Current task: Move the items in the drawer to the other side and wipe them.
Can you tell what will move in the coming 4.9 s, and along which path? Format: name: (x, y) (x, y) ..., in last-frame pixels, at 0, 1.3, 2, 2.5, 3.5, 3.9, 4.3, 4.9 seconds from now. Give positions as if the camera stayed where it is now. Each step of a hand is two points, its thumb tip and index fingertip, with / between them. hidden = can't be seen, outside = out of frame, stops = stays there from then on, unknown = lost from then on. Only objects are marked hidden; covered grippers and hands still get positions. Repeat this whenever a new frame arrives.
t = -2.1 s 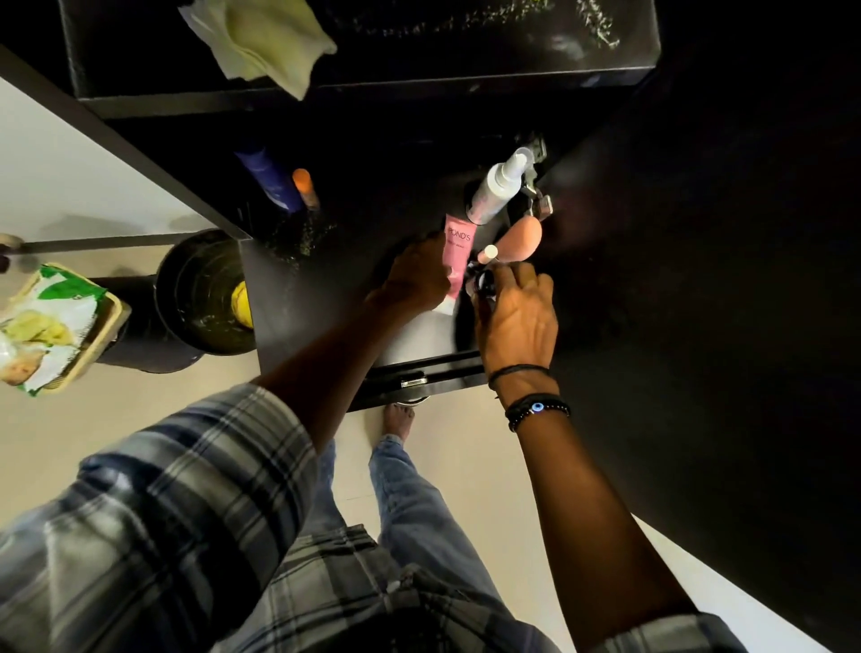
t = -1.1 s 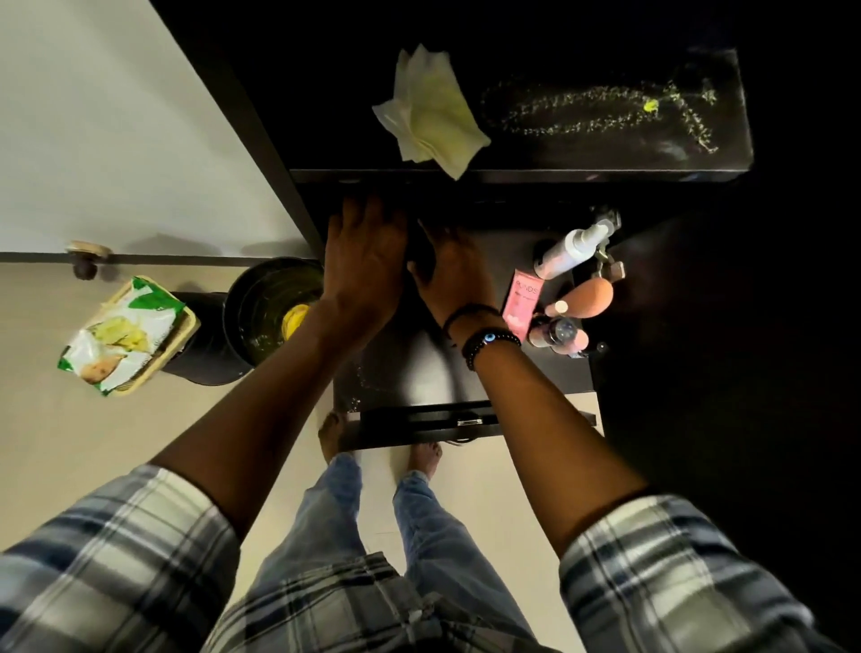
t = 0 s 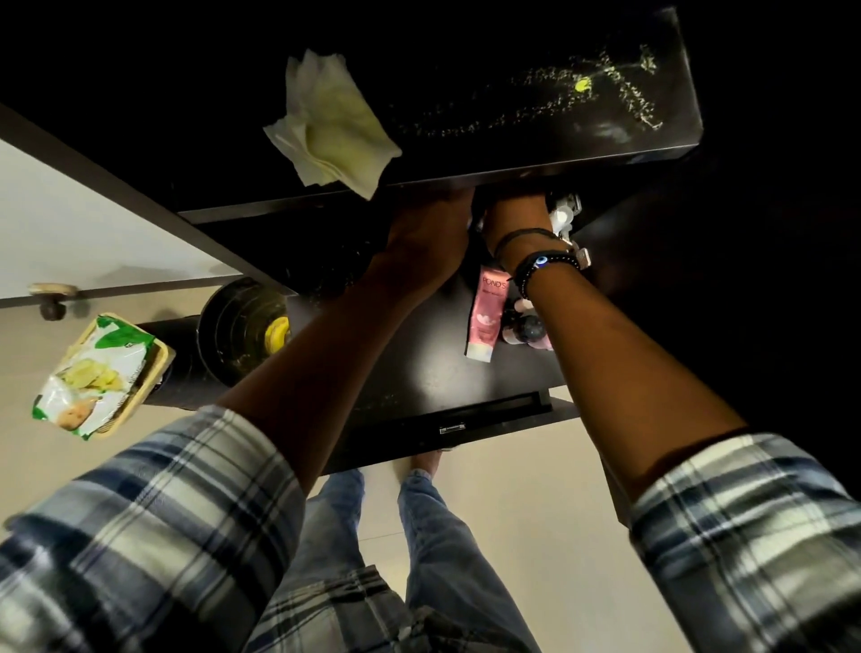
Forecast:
pale yellow wet wipe: (331, 125) (303, 242) (398, 247) (343, 351) (351, 240) (395, 334) (345, 385) (341, 248)
left hand: (459, 209)/(459, 180) (323, 347)/(307, 302) (314, 399)/(292, 343) (288, 391)/(285, 360) (278, 397)/(290, 396) (276, 402)/(294, 411) (267, 402)/(287, 404) (310, 361)/(299, 331)
right hand: (491, 214)/(495, 208) (349, 274)/(308, 245) (378, 296)/(388, 257) (351, 416)/(343, 372) (330, 295)/(346, 252) (373, 401)/(385, 354) (333, 455)/(340, 407) (337, 297)/(335, 260)

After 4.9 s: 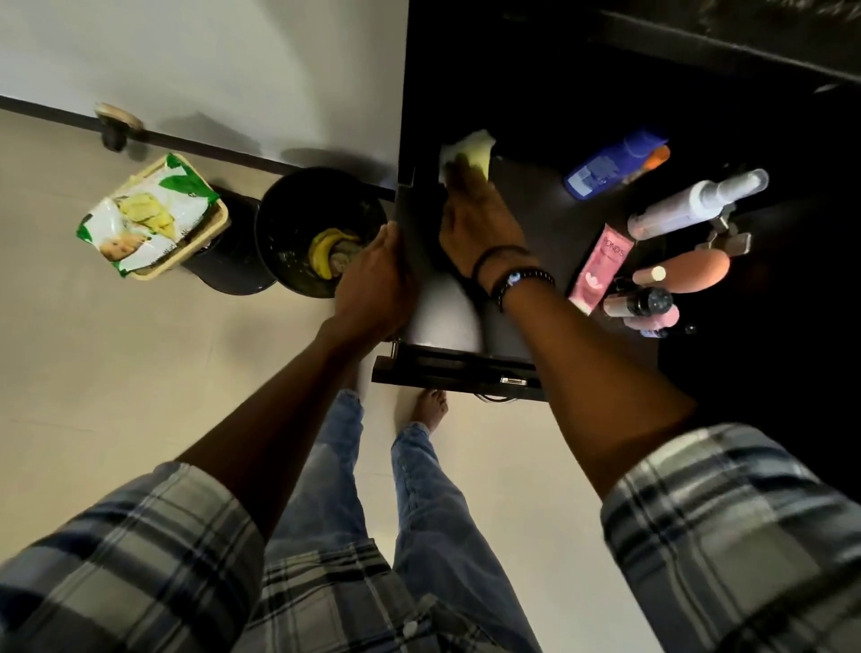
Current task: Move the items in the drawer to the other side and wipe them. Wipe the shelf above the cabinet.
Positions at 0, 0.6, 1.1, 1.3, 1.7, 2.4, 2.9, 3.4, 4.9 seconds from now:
pale yellow wet wipe: (468, 156) (450, 239) (569, 236) outside outside outside outside outside hidden
left hand: (405, 262)/(400, 228) (394, 285)/(396, 232) (437, 290)/(457, 233) (476, 120)/(517, 10) (457, 37)/outside (467, 13)/outside outside outside outside
right hand: (454, 204)/(457, 167) (445, 288)/(439, 240) (582, 271)/(574, 220) outside (806, 58)/outside outside outside (526, 68)/outside outside

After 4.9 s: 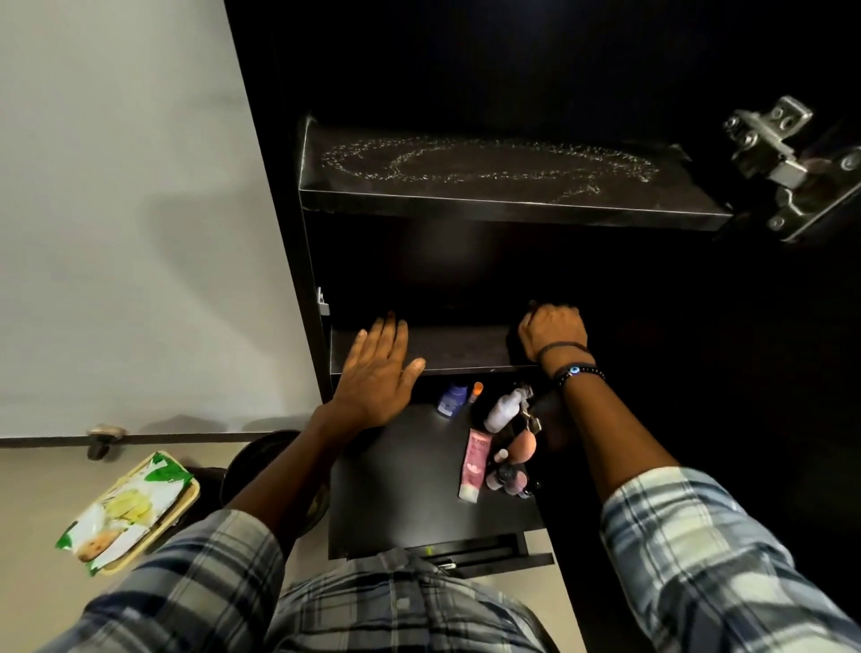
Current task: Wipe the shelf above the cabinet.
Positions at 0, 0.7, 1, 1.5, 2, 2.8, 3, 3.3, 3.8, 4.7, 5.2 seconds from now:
pale yellow wet wipe: hidden (468, 324) (415, 335) (486, 339) (550, 343) (590, 156) (483, 128) (416, 127) (404, 129) (649, 154) (568, 156)
left hand: (419, 361)/(402, 316) (397, 341)/(382, 312) (380, 313)/(366, 292) (376, 315)/(365, 287) (385, 330)/(373, 295) (412, 202)/(426, 169) (383, 153)/(407, 110) (363, 54)/outside (376, 22)/outside (462, 76)/(453, 121) (464, 32)/(452, 111)
right hand: (534, 312)/(539, 325) (447, 354)/(455, 332) (407, 367)/(405, 341) (346, 378)/(344, 345) (539, 383)/(534, 368) (611, 186)/(592, 164) (478, 180)/(472, 157) (396, 187)/(399, 154) (351, 188)/(343, 176) (583, 192)/(638, 174) (547, 204)/(553, 175)

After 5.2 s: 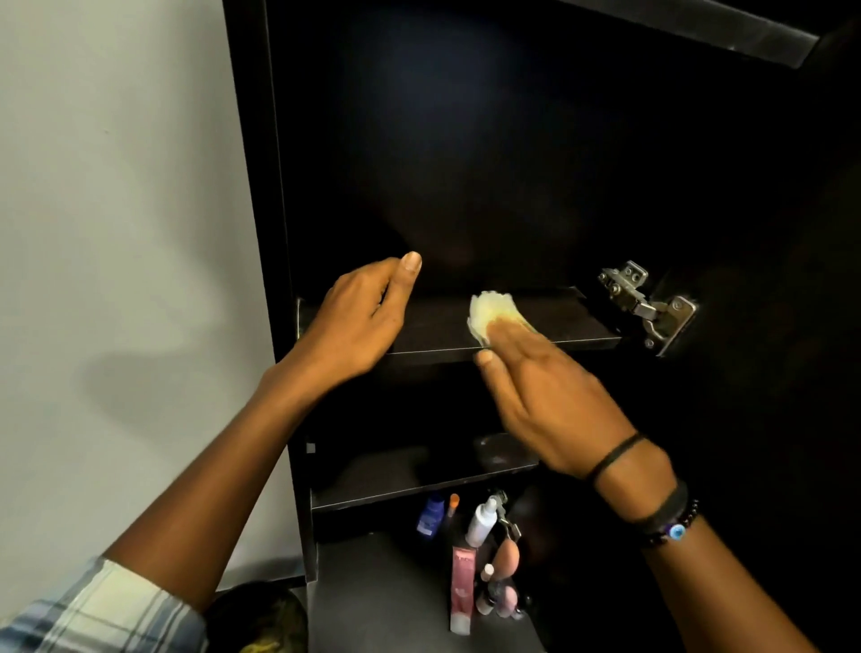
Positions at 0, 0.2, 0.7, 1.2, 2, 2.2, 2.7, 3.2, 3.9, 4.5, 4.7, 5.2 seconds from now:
pale yellow wet wipe: (495, 316) (573, 296) (537, 288) (430, 325) outside outside outside outside outside outside outside outside
left hand: (415, 255)/(410, 289) (418, 255)/(415, 292) (379, 203)/(394, 191) (373, 174)/(395, 173) unknown
right hand: (486, 354)/(488, 325) (543, 316)/(561, 312) (523, 310)/(519, 313) (442, 384)/(414, 327) outside outside outside outside outside outside outside/(613, 24) outside

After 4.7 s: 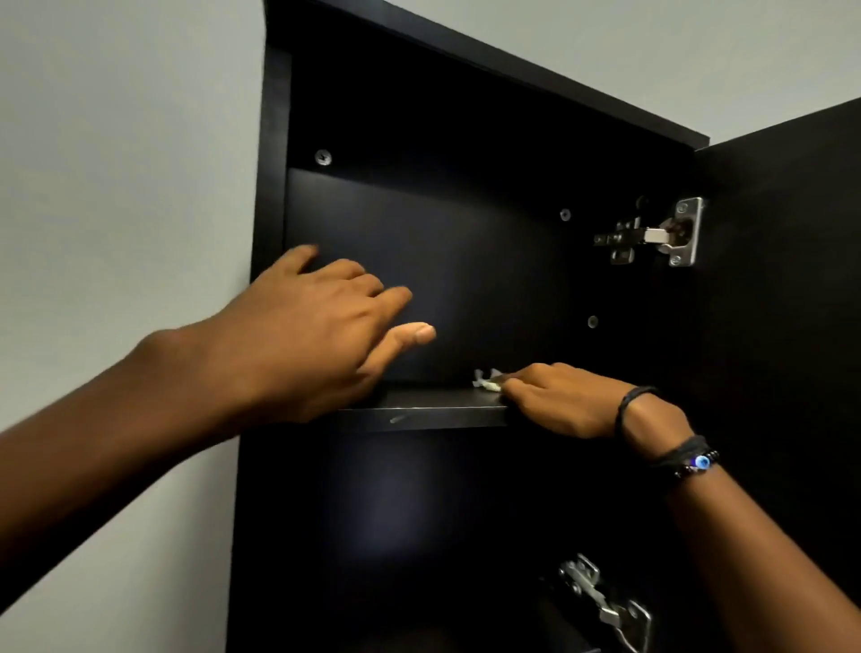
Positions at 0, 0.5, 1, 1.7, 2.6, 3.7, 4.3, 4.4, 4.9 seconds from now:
pale yellow wet wipe: (488, 382) (377, 391) (327, 391) (382, 312) (402, 390) (529, 403) (563, 385) (567, 384) (542, 379)
left hand: (442, 327)/(414, 306) (301, 295)/(259, 292) (308, 313)/(300, 295) (361, 385)/(328, 388) (370, 382)/(337, 392) (402, 379)/(376, 373) (461, 372)/(453, 380) (461, 374)/(451, 386) (458, 375)/(439, 393)
right hand: (501, 385)/(501, 406) (390, 382)/(400, 401) (336, 403)/(316, 407) (404, 321)/(392, 302) (426, 402)/(402, 399) (535, 451)/(516, 400) (588, 412)/(571, 397) (591, 395)/(577, 386) (544, 376)/(548, 359)

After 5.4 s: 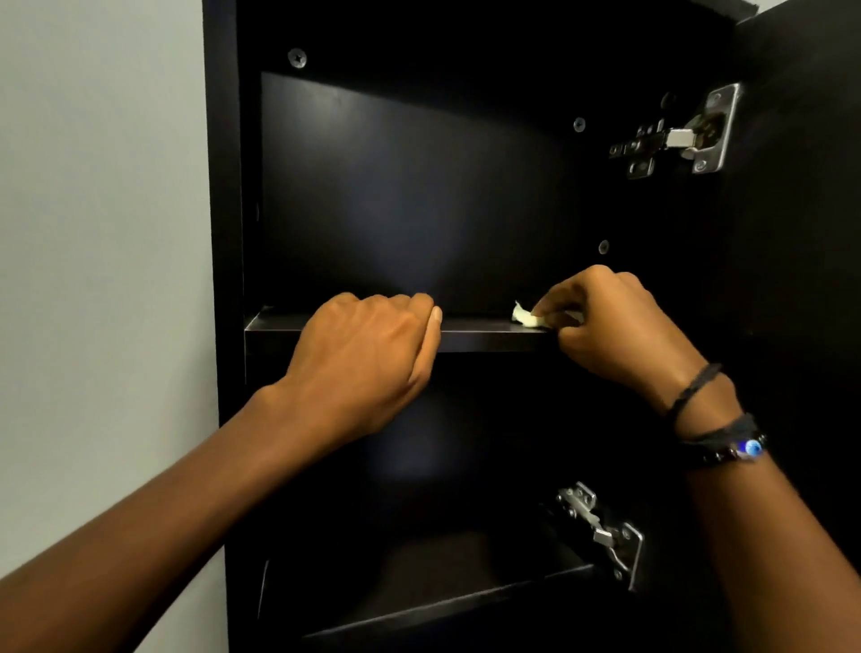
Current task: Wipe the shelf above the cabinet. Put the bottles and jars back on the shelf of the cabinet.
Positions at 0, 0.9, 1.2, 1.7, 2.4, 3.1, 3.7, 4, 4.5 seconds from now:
pale yellow wet wipe: (529, 315) (482, 518) (508, 532) (306, 565) outside outside outside outside hidden
left hand: (441, 306)/(419, 331) (397, 550)/(400, 504) (352, 551)/(362, 505) (265, 552)/(306, 500) outside outside outside outside outside
right hand: (566, 325)/(535, 312) (485, 554)/(458, 516) (523, 559)/(504, 542) (310, 628)/(265, 608) outside outside outside outside outside

